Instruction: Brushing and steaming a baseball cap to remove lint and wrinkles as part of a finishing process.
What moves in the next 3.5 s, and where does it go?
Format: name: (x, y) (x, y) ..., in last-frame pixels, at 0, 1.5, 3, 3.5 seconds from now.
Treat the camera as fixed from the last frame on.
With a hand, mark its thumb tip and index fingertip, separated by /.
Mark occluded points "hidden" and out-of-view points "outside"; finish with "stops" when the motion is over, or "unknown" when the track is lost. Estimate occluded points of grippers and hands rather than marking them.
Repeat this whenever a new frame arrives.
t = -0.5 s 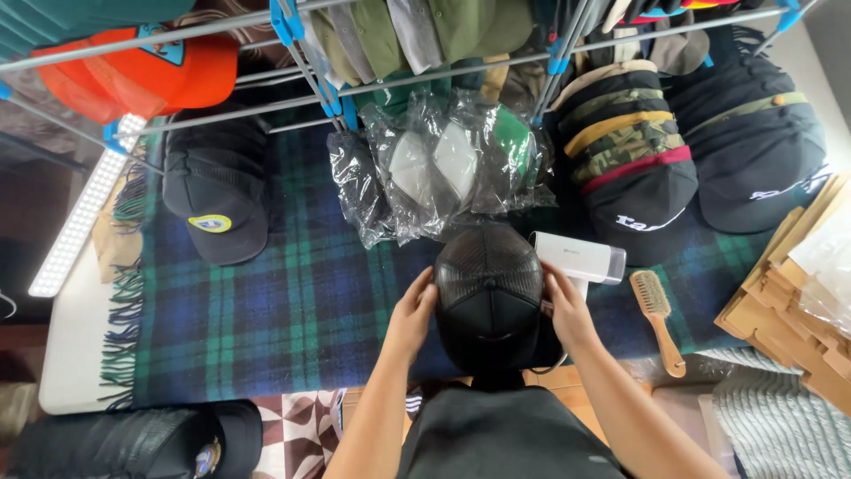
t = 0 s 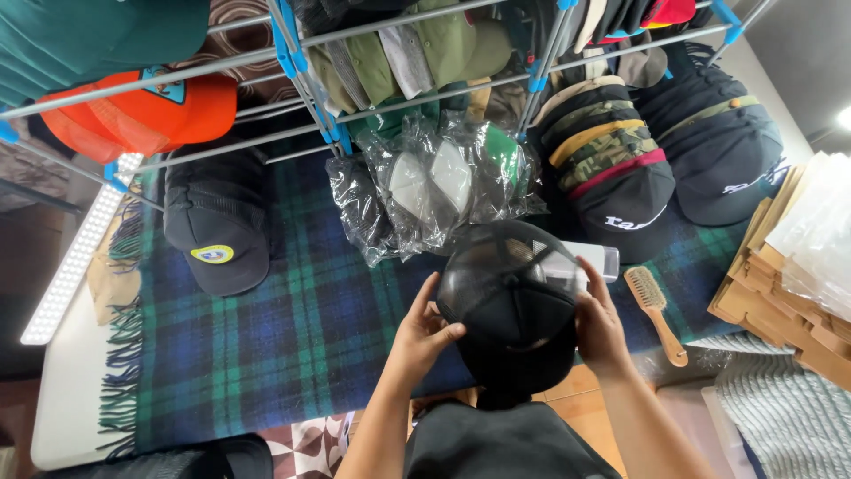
black mesh trucker cap: (511, 306) (508, 332) (382, 270) (274, 220)
left hand: (464, 325)/(435, 277) (443, 315)/(450, 319) (306, 278)/(327, 272) (259, 270)/(250, 267)
right hand: (574, 301)/(580, 262) (549, 280)/(541, 282) (439, 259)/(438, 245) (301, 218)/(322, 198)

